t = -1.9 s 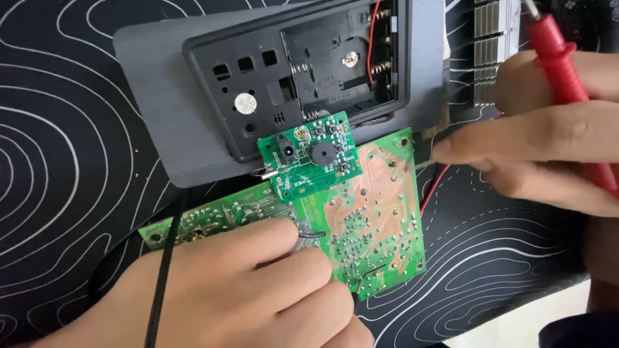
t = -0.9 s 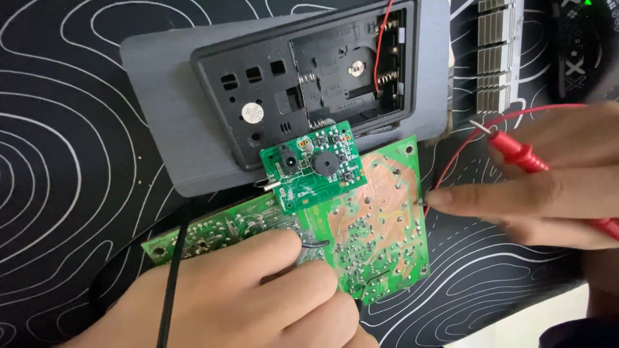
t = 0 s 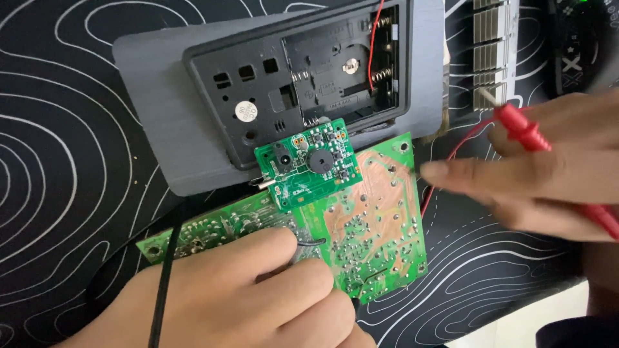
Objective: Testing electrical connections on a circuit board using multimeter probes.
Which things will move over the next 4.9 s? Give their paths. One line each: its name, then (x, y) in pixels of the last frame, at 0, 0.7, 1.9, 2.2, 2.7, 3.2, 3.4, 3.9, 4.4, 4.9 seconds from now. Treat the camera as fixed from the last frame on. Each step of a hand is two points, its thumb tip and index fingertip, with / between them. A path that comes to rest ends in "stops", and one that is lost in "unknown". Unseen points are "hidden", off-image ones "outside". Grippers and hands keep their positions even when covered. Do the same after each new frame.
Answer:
red multimeter probe: (551, 162) (547, 149) (524, 164) (525, 159) (529, 154) (535, 147) (537, 142) (526, 156) (538, 146) (519, 169)
small black screwdriver: (445, 175) (476, 177) (468, 181) (473, 178) (483, 184) (490, 166) (488, 163) (478, 175) (490, 163) (470, 179)
left hand: (352, 294)/(286, 345) (345, 296)/(276, 347) (344, 304)/outside (337, 290)/(276, 337) (321, 293)/outside (361, 336)/outside (363, 334)/outside (368, 339)/outside (364, 325)/outside (369, 334)/outside
right hand: (425, 216)/(543, 227) (449, 187)/(429, 179) (462, 198)/(445, 189) (470, 184)/(456, 188) (458, 191)/(452, 180) (455, 176)/(459, 164) (451, 173)/(451, 150) (450, 178)/(453, 164) (454, 180)/(453, 167) (449, 185)/(450, 167)

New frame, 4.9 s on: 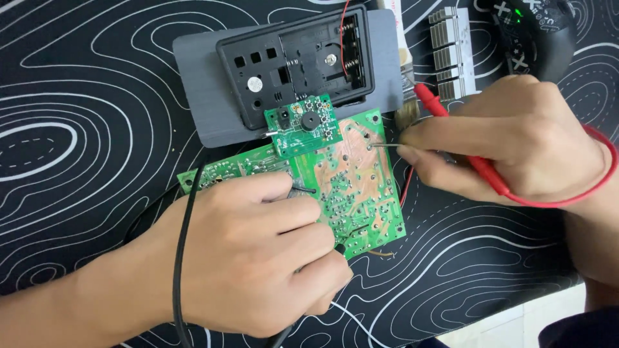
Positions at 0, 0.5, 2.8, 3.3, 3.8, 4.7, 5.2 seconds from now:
red multimeter probe: (458, 137) (468, 129) (438, 188) (447, 182) (455, 176) (450, 195) (461, 182)
small black screwdriver: (426, 149) (433, 139) (393, 183) (400, 180) (407, 177) (403, 199) (417, 188)
left hand: (344, 255)/(287, 274) (340, 248)/(282, 276) (316, 212)/(272, 271) (315, 216)/(270, 272) (317, 217)/(271, 270) (315, 223)/(268, 273) (319, 226)/(270, 275)
right hand: (409, 153)/(411, 142) (413, 157)/(416, 143) (390, 191)/(410, 208) unknown

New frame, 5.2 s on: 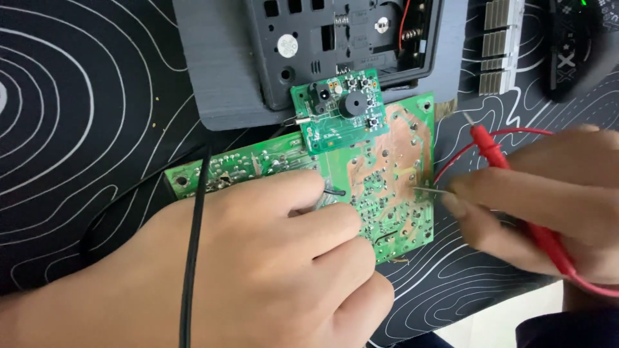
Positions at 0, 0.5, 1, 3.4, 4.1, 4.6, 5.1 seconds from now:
red multimeter probe: (519, 196) (513, 207) (520, 189) hidden hidden (500, 183) (465, 197)
small black screwdriver: (461, 196) (457, 207) (463, 190) hidden hidden (453, 213) (415, 208)
left hand: (367, 245)/(302, 305) (373, 244)/(307, 302) (372, 245)/(307, 302) (398, 258)/(328, 306) (404, 260)/(333, 308) (386, 259)/(315, 304) (386, 264)/(314, 308)

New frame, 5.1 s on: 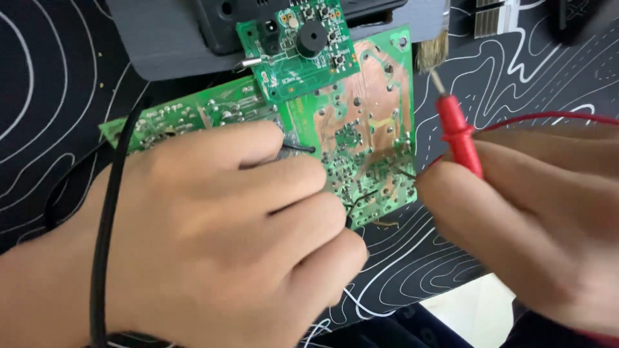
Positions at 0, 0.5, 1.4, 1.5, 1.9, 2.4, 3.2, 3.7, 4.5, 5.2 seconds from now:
red multimeter probe: (469, 164) (442, 178) outside outside outside outside (502, 136) (490, 146) (487, 140) (500, 131)
black multimeter probe: hidden (289, 342) (273, 324) (274, 325) (278, 320) outside (107, 319) (118, 301) (131, 292) (136, 262)
small black screwdriver: (416, 178) (425, 187) (477, 239) stops
left hand: (369, 230)/(292, 277) (354, 236)/(281, 261) (349, 250)/(274, 267) (354, 253)/(271, 269) (358, 244)/(280, 265) (363, 288)/(260, 296) (188, 266)/(128, 300) (212, 234)/(127, 278) (228, 220)/(134, 259) (234, 200)/(148, 237)
right hand: (503, 176)/(485, 182) (491, 185)/(488, 199) (553, 251)/(500, 59) outside/(575, 70) outside outside (415, 120)/(411, 126) (415, 119)/(416, 128) (418, 123)/(414, 122) (426, 122)/(418, 124)

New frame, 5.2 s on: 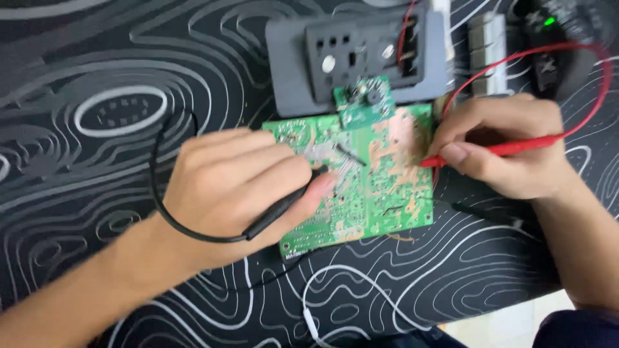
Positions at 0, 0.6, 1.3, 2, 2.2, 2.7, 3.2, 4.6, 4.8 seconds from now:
red multimeter probe: (488, 152) (487, 161) (485, 150) (478, 144) (486, 153) outside outside (502, 148) (497, 148)
black multimeter probe: (283, 204) (240, 204) (242, 203) (237, 186) (237, 188) (242, 193) (242, 204) (238, 189) (230, 173)
left hand: (336, 174)/(290, 191) (297, 177)/(247, 210) (299, 177)/(252, 212) (295, 168)/(246, 202) (294, 167)/(248, 203) (304, 165)/(256, 200) (307, 176)/(257, 207) (301, 174)/(253, 211) (289, 162)/(245, 204)
right hand: (441, 147)/(436, 150) (442, 154)/(438, 168) (444, 136)/(434, 151) (434, 149)/(446, 146) (439, 169)/(452, 157) outside outside (454, 169)/(444, 152) (456, 170)/(442, 156)

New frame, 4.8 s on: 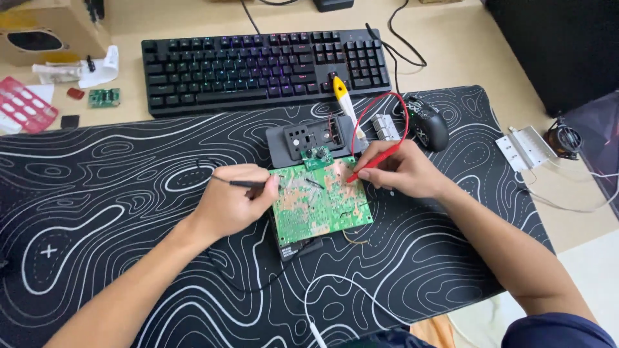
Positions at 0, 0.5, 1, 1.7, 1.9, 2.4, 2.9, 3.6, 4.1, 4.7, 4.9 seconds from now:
black multimeter probe: (251, 184) (246, 175) (247, 182) (233, 173) (234, 176) (240, 180) (265, 209) (247, 148) (265, 181) (258, 166) (264, 172)
left hand: (276, 175)/(257, 202) (273, 164)/(254, 193) (273, 163)/(257, 188) (260, 156)/(237, 180) (263, 160)/(242, 183) (267, 163)/(246, 182) (279, 174)/(251, 196) (270, 154)/(238, 176) (280, 166)/(261, 188) (277, 162)/(255, 183) (280, 161)/(260, 184)
right hand: (358, 175)/(353, 172) (358, 174)/(355, 173) (355, 163)/(348, 159) (367, 171)/(363, 164) (368, 172)/(364, 165) (367, 171)/(363, 165) (366, 171)/(361, 165) (366, 170)/(362, 166) (366, 171)/(362, 167) (365, 168)/(357, 165) (362, 161)/(354, 162)

